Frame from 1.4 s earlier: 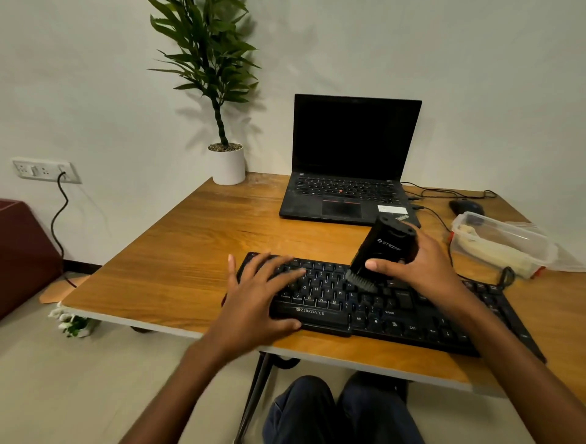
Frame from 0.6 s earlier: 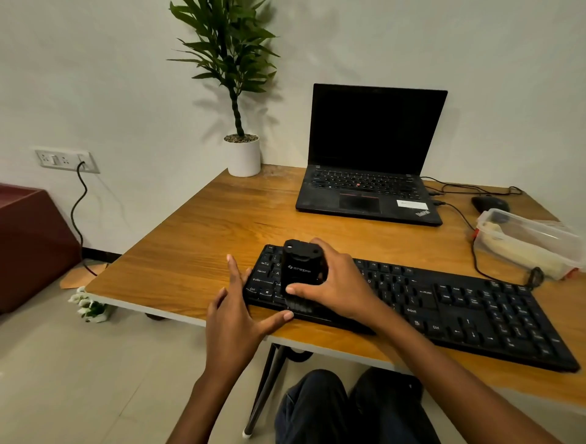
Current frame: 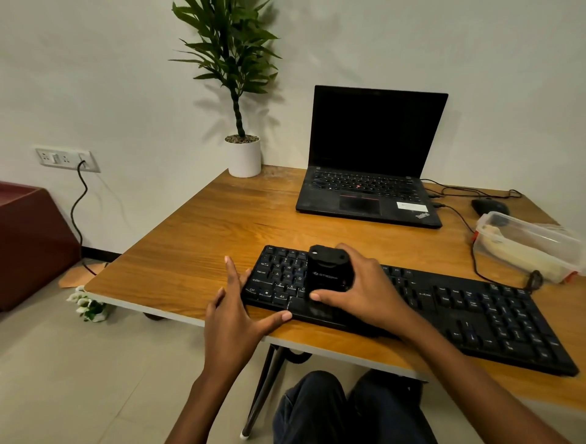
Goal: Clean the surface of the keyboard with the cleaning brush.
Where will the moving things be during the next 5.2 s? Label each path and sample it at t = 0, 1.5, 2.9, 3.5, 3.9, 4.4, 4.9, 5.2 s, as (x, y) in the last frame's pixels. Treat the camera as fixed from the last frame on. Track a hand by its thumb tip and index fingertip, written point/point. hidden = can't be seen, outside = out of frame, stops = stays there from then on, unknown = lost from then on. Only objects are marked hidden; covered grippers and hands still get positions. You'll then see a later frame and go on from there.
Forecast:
black cleaning brush: (327, 276) (314, 273) (370, 259) (363, 263) (365, 266) (366, 270) (365, 271) (358, 269)
left hand: (293, 314)/(226, 252) (289, 311)/(221, 253) (350, 347)/(349, 316) (358, 349)/(347, 316) stops
right hand: (308, 294)/(316, 257) (295, 293)/(301, 253) (350, 274)/(360, 237) (346, 275)/(354, 236) (349, 284)/(350, 240) (349, 287)/(345, 243) (352, 291)/(349, 248) (344, 285)/(344, 241)

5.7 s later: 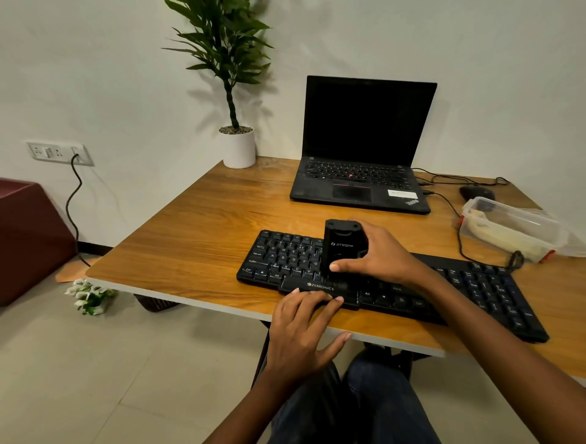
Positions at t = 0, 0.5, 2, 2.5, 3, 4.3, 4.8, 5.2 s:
black cleaning brush: (342, 249) (348, 237) (322, 241) (320, 243) (319, 244) (313, 234) (309, 242) (314, 243)
right hand: (329, 263)/(331, 225) (334, 251)/(338, 213) (310, 256)/(309, 217) (303, 258)/(306, 218) (303, 257)/(309, 220) (297, 246)/(306, 211) (295, 256)/(300, 219) (300, 260)/(300, 222)

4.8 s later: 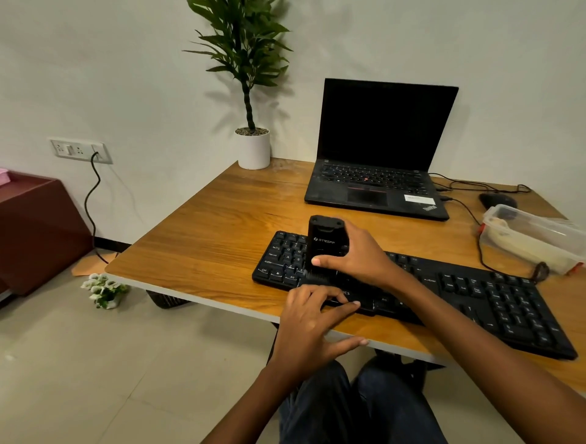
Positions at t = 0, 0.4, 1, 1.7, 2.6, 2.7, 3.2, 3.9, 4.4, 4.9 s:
black cleaning brush: (326, 246) (331, 248) (320, 236) (311, 238) (308, 241) (307, 235) (312, 240) (311, 222) (298, 238) (304, 241)
left hand: (371, 333)/(358, 299) (370, 333)/(357, 298) (371, 333)/(358, 298) (370, 334)/(358, 300) (370, 334)/(359, 298) (370, 334)/(359, 298) (370, 335)/(359, 301) (284, 285)/(272, 231) (285, 285)/(274, 235) (282, 285)/(273, 236)
right hand: (312, 260)/(317, 222) (316, 264)/(317, 226) (308, 251)/(308, 214) (301, 251)/(298, 216) (292, 252)/(301, 218) (293, 244)/(305, 210) (295, 247)/(308, 217) (295, 231)/(310, 204) (288, 249)/(276, 204) (292, 248)/(277, 202)

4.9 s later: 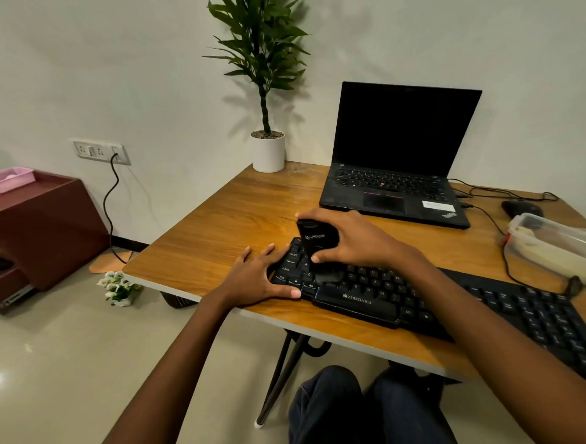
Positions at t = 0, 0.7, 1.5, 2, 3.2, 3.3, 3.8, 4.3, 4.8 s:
black cleaning brush: (320, 247) (296, 245) (323, 247) (329, 250) (284, 246) (289, 254) (298, 249) (287, 240) (283, 253)
left hand: (298, 292)/(288, 241) (300, 291)/(291, 251) (299, 292)/(289, 240) (301, 292)/(290, 239) (302, 292)/(294, 253) stops
right hand: (309, 254)/(295, 207) (287, 255)/(281, 205) (314, 257)/(300, 211) (321, 258)/(306, 211) (273, 256)/(268, 203) (279, 266)/(270, 215) (288, 258)/(277, 210) (277, 250)/(271, 200) (274, 260)/(265, 210)

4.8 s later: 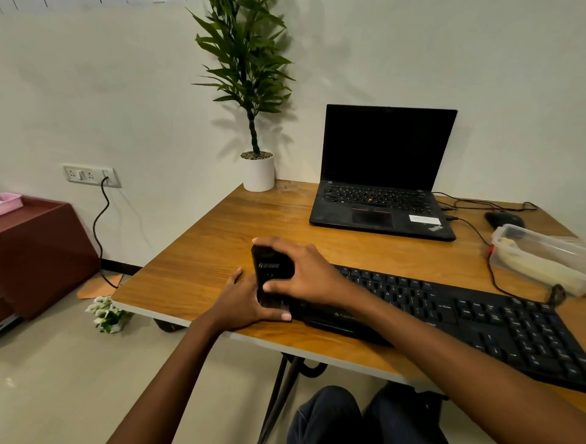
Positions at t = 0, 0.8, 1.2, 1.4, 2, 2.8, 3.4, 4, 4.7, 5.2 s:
black cleaning brush: (273, 275) (313, 258) (321, 258) (312, 283) (300, 222) (264, 269) (331, 211) (324, 226) (320, 240) (339, 252)
left hand: (291, 314)/(286, 274) (288, 316)/(280, 260) (289, 315)/(279, 260) (290, 315)/(280, 261) (289, 316)/(280, 258) (292, 313)/(283, 280) (277, 253)/(281, 243) (285, 248)/(295, 253) stops
right hand: (264, 282)/(254, 233) (300, 266)/(301, 218) (306, 267)/(314, 220) (299, 284)/(302, 238) (288, 226)/(303, 190) (254, 275)/(252, 232) (321, 221)/(335, 183) (315, 240)/(313, 200) (313, 254)/(307, 206) (333, 265)/(321, 218)

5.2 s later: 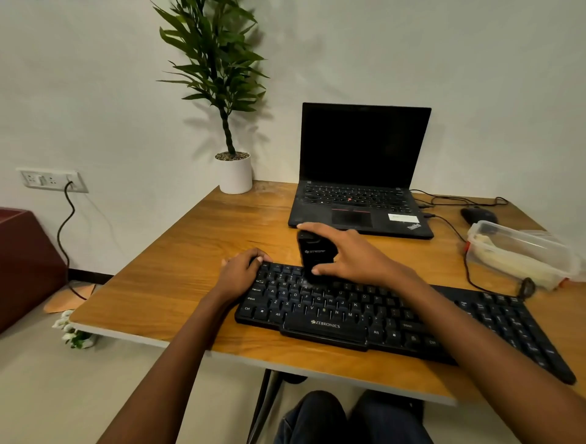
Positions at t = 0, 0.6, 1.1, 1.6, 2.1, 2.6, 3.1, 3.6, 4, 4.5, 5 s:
black cleaning brush: (318, 257) (339, 272) (345, 282) (406, 254) (390, 278) (401, 300) (410, 281) (419, 300) (432, 251) (470, 251) (504, 285)
left hand: (260, 254)/(269, 261) (261, 255)/(269, 262) (261, 256)/(275, 257) (292, 256)/(294, 246) (355, 344)/(359, 259) (356, 344)/(357, 259) (384, 344)/(381, 258) (383, 345)/(381, 261) (412, 347)/(413, 258) (408, 345)/(411, 259) (407, 343)/(407, 260)
right hand: (311, 271)/(297, 222) (336, 286)/(312, 239) (337, 294)/(314, 244) (396, 263)/(401, 212) (376, 286)/(382, 235) (388, 307)/(388, 250) (395, 289)/(403, 239) (402, 312)/(407, 251) (419, 262)/(434, 215) (455, 259)/(474, 212) (487, 292)/(507, 236)

